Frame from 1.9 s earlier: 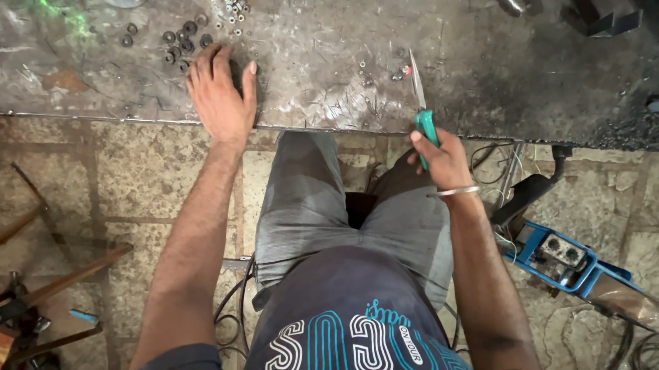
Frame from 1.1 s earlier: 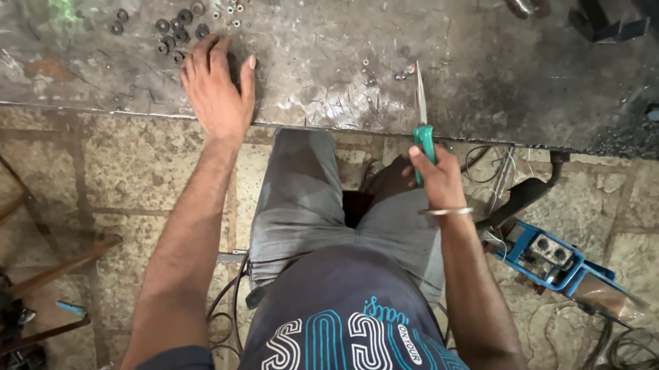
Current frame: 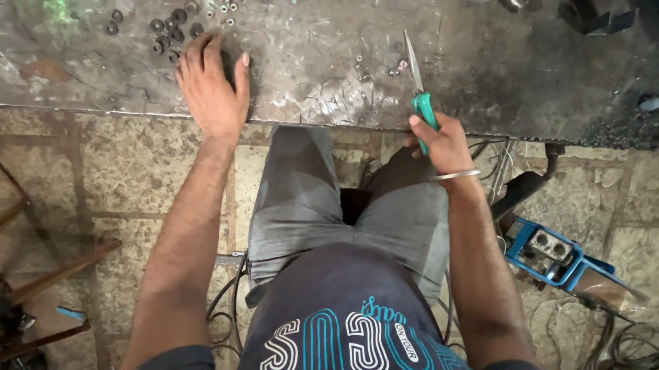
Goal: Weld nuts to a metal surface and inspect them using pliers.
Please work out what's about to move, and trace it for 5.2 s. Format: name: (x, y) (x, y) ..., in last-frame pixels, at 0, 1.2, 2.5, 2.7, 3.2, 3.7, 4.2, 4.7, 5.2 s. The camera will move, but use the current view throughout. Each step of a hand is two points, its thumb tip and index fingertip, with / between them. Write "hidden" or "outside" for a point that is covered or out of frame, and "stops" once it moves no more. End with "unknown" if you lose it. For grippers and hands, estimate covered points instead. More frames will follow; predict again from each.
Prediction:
green-handled needle-nose pliers: (421, 96) (415, 122) (431, 43) outside (522, 57) (512, 58) stops
welded nut-and-washer piece: (403, 65) (403, 65) outside outside hidden hidden hidden hidden hidden
left hand: (244, 55)/(219, 37) (244, 53)/(217, 34) (246, 54)/(217, 33) (245, 53)/(217, 33) (232, 57)/(203, 41) (116, 9)/(103, 2) outside (246, 15)/(239, 15) (364, 155)/(371, 167)
right hand: (412, 121)/(410, 128) (408, 145)/(402, 150) (427, 74)/(434, 87) (413, 10)/(420, 22) (505, 73)/(532, 72) (455, 155)/(464, 150) (440, 152)/(450, 145) (392, 153)/(400, 137) (356, 177)/(358, 168)

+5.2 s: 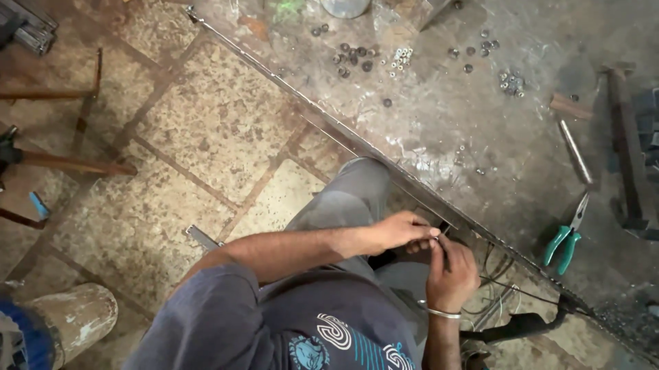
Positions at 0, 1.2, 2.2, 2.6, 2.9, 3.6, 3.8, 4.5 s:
small silver nut: (433, 237) hidden (458, 280) (455, 272) (452, 268) (449, 255) stops
left hand: (437, 231)/(432, 244) (408, 113)/(404, 110) (491, 166)/(489, 163) (493, 186)/(497, 164) (491, 183)/(494, 165) (495, 184)/(491, 167) (493, 187)/(495, 162) (491, 185)/(491, 167)
right hand: (436, 241)/(442, 235) (457, 266)/(458, 262) (462, 282)/(462, 278) (459, 277)/(459, 272) (456, 273)/(459, 270) (452, 259)/(455, 258) (452, 260)/(454, 258) (451, 262)/(450, 253)

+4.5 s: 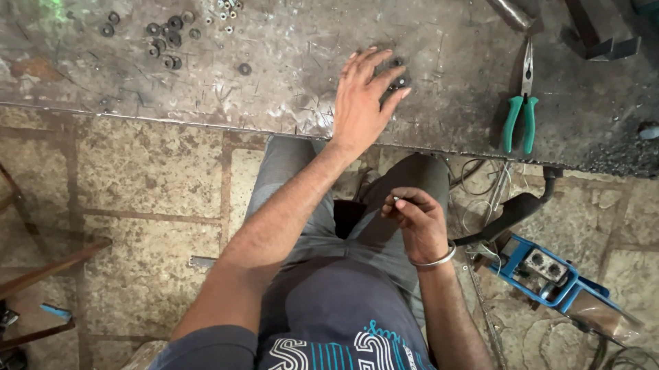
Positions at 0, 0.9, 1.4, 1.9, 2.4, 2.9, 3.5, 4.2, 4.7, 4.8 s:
small silver nut: (396, 198) (398, 193) (398, 186) (409, 80) hidden hidden hidden hidden (408, 65) (408, 65)
left hand: (408, 93)/(400, 68) (404, 90)/(399, 73) (405, 90)/(399, 73) (409, 89)/(406, 69) (406, 57)/(406, 30) (408, 44)/(411, 14) (408, 48)/(409, 20) (409, 71)/(409, 47) (405, 78)/(406, 55) (405, 77)/(406, 55)
right hand: (400, 202)/(396, 192) (400, 196)/(399, 188) (401, 189)/(400, 182) (416, 80)/(423, 72) (409, 41)/(427, 36) (410, 24)/(425, 15) (414, 29)/(429, 11) (410, 57)/(427, 55) (428, 71)/(424, 60) (426, 74)/(422, 64)

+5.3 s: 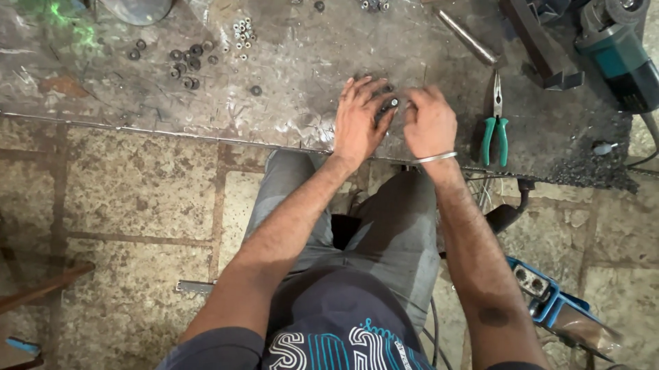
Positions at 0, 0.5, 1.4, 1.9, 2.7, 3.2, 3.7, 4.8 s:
black MIG welding torch: (501, 217) (501, 217) (501, 217) (505, 225) (505, 263) (422, 202) (396, 189) (392, 186)
left hand: (393, 112)/(392, 94) (391, 114)/(390, 96) (389, 118)/(392, 97) (393, 116)/(386, 94) (378, 180)/(374, 168) (401, 199)/(385, 183) (396, 199)/(382, 179) (391, 195)/(379, 179)
right hand: (412, 108)/(407, 98) (393, 103)/(403, 100) (390, 112)/(400, 100) (481, 212)/(506, 210) (517, 273)/(490, 256) (428, 223)/(431, 217) (404, 216)/(415, 205) (399, 211)/(413, 203)

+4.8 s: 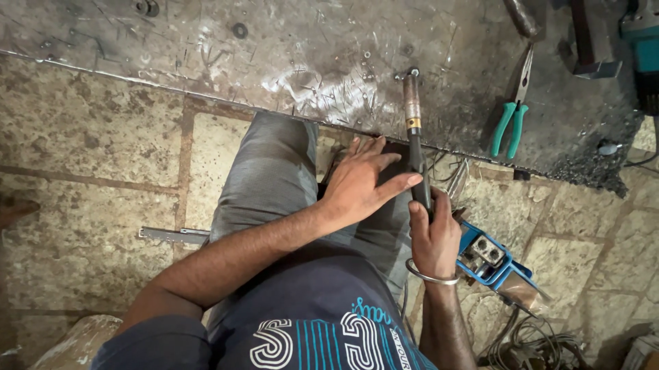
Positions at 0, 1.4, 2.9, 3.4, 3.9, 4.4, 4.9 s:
black MIG welding torch: (419, 177) (419, 175) (470, 184) (465, 190) (449, 175) (441, 162) (443, 162)
left hand: (413, 184)/(394, 155) (416, 183)/(394, 155) (428, 200)/(414, 178) (441, 200)/(422, 178) (443, 188)/(429, 178) (437, 168)/(417, 168) (437, 168)/(417, 170)
right hand: (416, 199)/(429, 188) (416, 200)/(425, 191) (449, 210)/(452, 216) (457, 208)/(455, 198) (437, 181)/(444, 168) (429, 170)/(444, 159) (431, 173)/(441, 164)

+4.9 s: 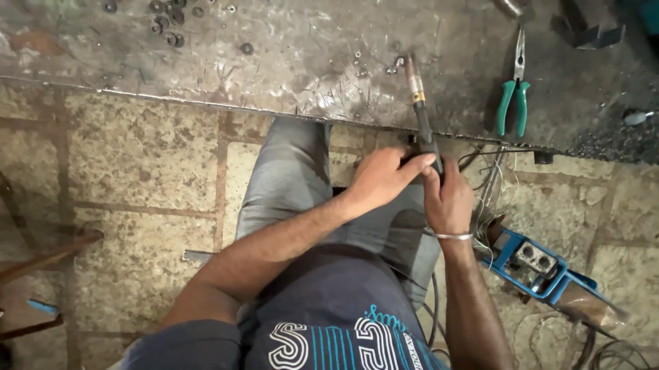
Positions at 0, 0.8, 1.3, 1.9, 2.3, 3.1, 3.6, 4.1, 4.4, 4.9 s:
green-handled needle-nose pliers: (517, 83) (517, 83) (517, 83) (482, 110) (412, 129) (466, 85) (499, 64) (433, 112) (432, 118) (477, 93)
black MIG welding torch: (427, 146) (428, 143) (384, 167) (373, 182) (378, 184) (380, 182) (381, 180) (378, 179) (376, 179) (383, 177)
left hand: (429, 157)/(415, 165) (429, 153)/(413, 160) (411, 182)/(405, 181) (395, 201)/(387, 195) (400, 200)/(405, 181) (400, 199)/(390, 198) stops
right hand: (429, 165)/(440, 158) (428, 162)/(438, 157) (415, 187)/(427, 155) (466, 123)/(469, 134) (405, 144)/(400, 148) (470, 106)/(469, 102) (497, 88)/(500, 76) (424, 128)/(436, 134) (422, 135)/(435, 139) (462, 113)/(476, 116)

